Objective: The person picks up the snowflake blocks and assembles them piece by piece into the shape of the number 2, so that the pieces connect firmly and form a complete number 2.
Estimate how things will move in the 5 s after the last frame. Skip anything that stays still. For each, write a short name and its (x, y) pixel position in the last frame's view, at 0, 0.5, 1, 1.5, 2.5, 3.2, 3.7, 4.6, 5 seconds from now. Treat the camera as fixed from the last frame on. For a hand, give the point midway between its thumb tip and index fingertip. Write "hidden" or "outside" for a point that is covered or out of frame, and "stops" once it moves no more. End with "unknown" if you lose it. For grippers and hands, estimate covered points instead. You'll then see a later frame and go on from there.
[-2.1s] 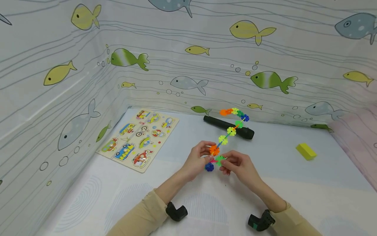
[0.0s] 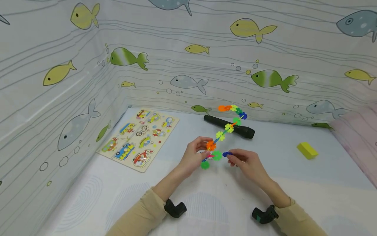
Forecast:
white snowflake block: hidden hidden hidden hidden hidden (208, 160) (209, 159) (231, 154) (230, 155)
right hand: (224, 158) (224, 158) (221, 156) (220, 158) (218, 160) (208, 156) (209, 159) (228, 153) (227, 153)

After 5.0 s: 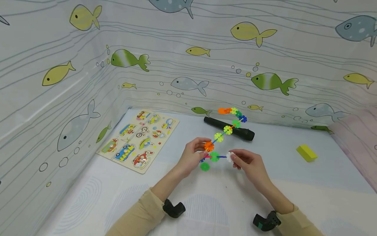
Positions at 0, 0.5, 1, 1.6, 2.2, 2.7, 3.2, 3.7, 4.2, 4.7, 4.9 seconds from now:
green snowflake block: (205, 167) (205, 167) (205, 167) (205, 167) (205, 167) (205, 167) (205, 167) (205, 167) (206, 168) (233, 159) (238, 156)
right hand: (227, 155) (227, 155) (227, 155) (228, 155) (227, 157) (225, 159) (227, 156) (213, 161) (202, 169) (228, 161) (234, 157)

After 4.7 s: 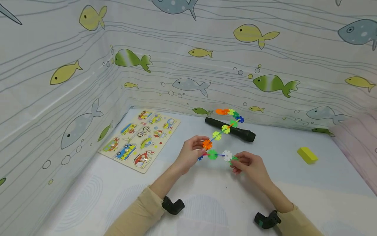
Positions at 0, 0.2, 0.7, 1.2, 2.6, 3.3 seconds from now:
multicolored snowflake block chain: (217, 136) (217, 137) (217, 137) (218, 139) (218, 142) (220, 166)
blue snowflake block: (220, 155) (221, 157) (221, 157) (221, 157) (222, 160) (225, 186)
white snowflake block: (227, 155) (228, 157) (228, 157) (228, 158) (228, 162) (231, 188)
green snowflake block: (234, 160) (239, 157) (237, 158) (235, 158) (235, 162) (238, 187)
left hand: (204, 145) (205, 146) (204, 146) (205, 147) (205, 151) (208, 175)
right hand: (228, 162) (235, 158) (234, 161) (232, 161) (231, 165) (233, 190)

